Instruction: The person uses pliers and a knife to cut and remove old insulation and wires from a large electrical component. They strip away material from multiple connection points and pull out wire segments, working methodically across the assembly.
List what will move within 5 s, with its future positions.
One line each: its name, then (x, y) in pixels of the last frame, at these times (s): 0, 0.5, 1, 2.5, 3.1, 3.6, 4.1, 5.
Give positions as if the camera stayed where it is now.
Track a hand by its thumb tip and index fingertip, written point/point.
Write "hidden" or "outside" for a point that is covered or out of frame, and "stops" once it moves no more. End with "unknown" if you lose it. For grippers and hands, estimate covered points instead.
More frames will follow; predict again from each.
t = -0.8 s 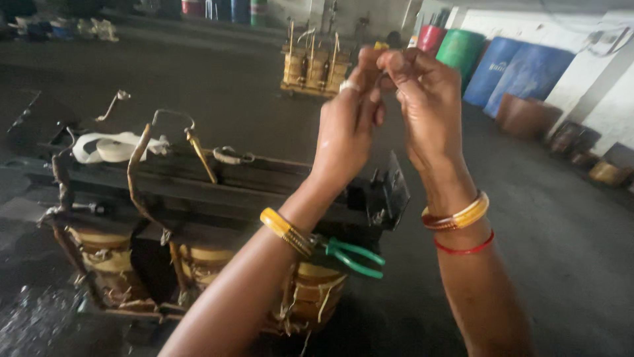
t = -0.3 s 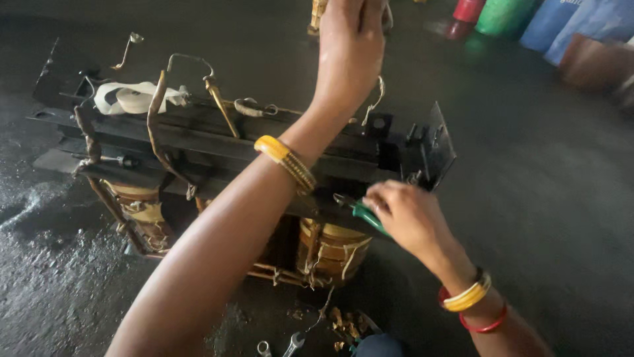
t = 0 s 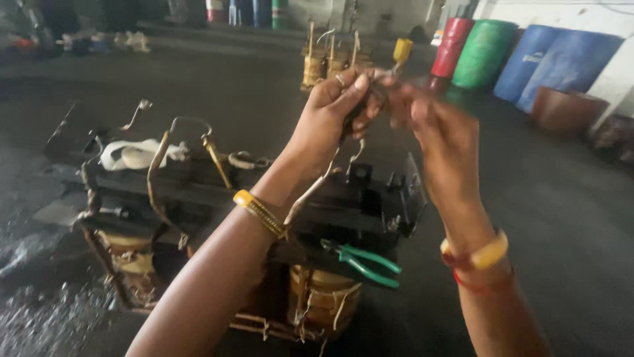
brown paper insulation sleeve: (305, 197) hidden hidden (308, 206) (302, 196) (323, 189) (311, 177) (294, 183)
bent grey lead wire: (361, 107) (374, 91) (384, 101) (336, 71) (333, 82) (323, 72) (330, 41) (314, 115)
left hand: (361, 80)/(383, 83) (377, 83)/(384, 80) (386, 94)/(398, 99) (354, 21)/(367, 31) (347, 51)/(356, 57) (321, 43)/(332, 52) (332, 38)/(346, 54) (293, 271)/(283, 269)
right hand: (413, 111)/(399, 96) (407, 57)/(393, 66) (415, 69)/(413, 82) (312, 190)/(304, 184) (311, 178)/(305, 156) (313, 190)/(318, 154) (327, 161)/(305, 171) (311, 164)/(307, 187)

